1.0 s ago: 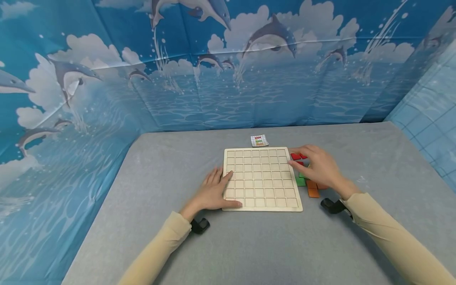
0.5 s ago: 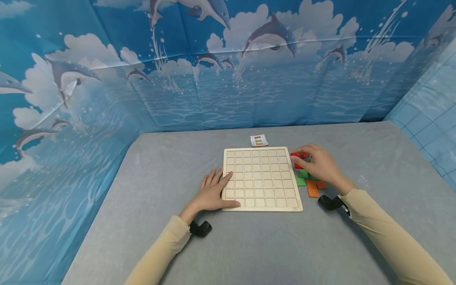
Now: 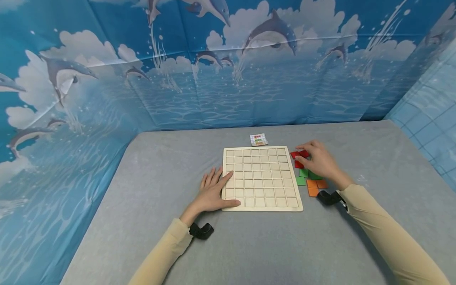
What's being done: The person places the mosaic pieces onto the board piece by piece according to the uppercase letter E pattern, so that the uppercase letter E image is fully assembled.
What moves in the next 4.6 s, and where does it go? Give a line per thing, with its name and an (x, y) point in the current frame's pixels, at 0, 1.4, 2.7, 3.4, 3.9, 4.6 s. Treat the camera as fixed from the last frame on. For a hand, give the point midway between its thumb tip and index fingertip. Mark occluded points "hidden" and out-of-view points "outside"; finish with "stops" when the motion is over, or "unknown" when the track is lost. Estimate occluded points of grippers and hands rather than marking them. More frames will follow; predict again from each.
red square mosaic tile: (295, 155) (297, 157) (248, 158) stops
right hand: (303, 154) (302, 158) (256, 156) (257, 157) (259, 157) (266, 159)

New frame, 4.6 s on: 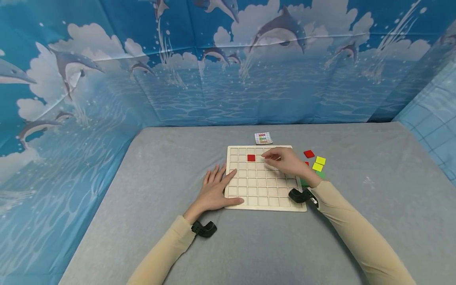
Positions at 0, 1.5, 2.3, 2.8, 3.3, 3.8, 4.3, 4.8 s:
red square mosaic tile: (309, 154) (309, 154) (306, 154) (287, 155) (269, 156) (262, 157) stops
right hand: (271, 159) (317, 155) (313, 156) (292, 154) (277, 156) (270, 156) stops

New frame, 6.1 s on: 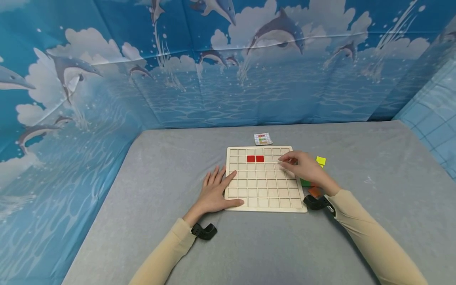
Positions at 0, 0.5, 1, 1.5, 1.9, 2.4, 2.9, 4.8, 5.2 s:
red square mosaic tile: (304, 166) (304, 166) (304, 165) (304, 164) (302, 163) (293, 164) (282, 163) (268, 159) (269, 159)
right hand: (287, 163) (305, 165) (309, 166) (308, 166) (306, 165) (300, 164) (289, 164) (279, 157) (280, 161)

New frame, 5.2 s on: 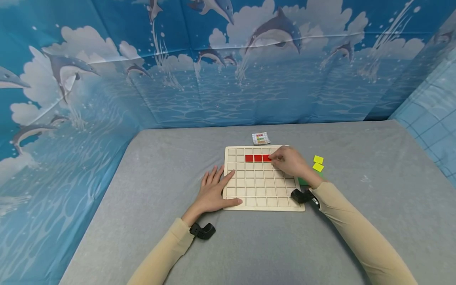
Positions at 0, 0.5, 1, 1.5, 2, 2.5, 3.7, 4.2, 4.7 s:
yellow square mosaic tile: (318, 159) (318, 159) (318, 159) (319, 158) (318, 157) (302, 156) (250, 166) stops
right hand: (278, 160) (299, 160) (319, 157) (323, 160) (321, 159) (306, 157) (257, 164) stops

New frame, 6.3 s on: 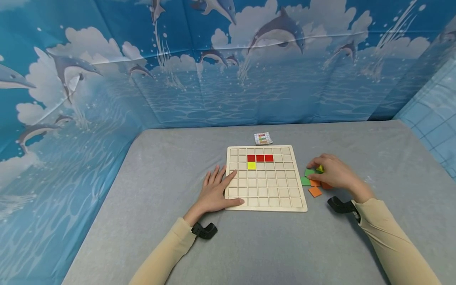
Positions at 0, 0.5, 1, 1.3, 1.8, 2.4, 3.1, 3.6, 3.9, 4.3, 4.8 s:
green square mosaic tile: (310, 173) (310, 173) (303, 169) (285, 169) (258, 173) (252, 174) stops
right hand: (314, 173) (315, 174) (307, 172) (291, 172) (268, 174) (261, 174) (261, 175) (263, 179) (274, 176) (301, 175) (310, 181)

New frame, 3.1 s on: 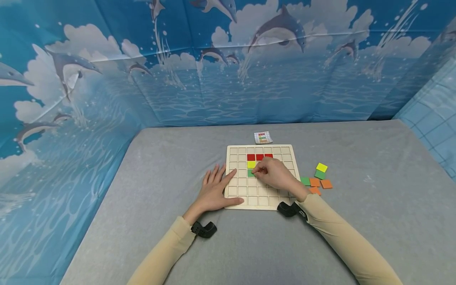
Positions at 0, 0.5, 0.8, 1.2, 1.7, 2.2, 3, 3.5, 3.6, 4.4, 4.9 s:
green square mosaic tile: (306, 180) (306, 180) (306, 180) (306, 180) (305, 180) (306, 177) (306, 171) (288, 169) (283, 170) (261, 173) (260, 173)
right hand: (260, 174) (263, 178) (274, 175) (301, 175) (310, 180) (310, 179) (310, 173) (295, 170) (290, 171) (270, 172) (270, 172)

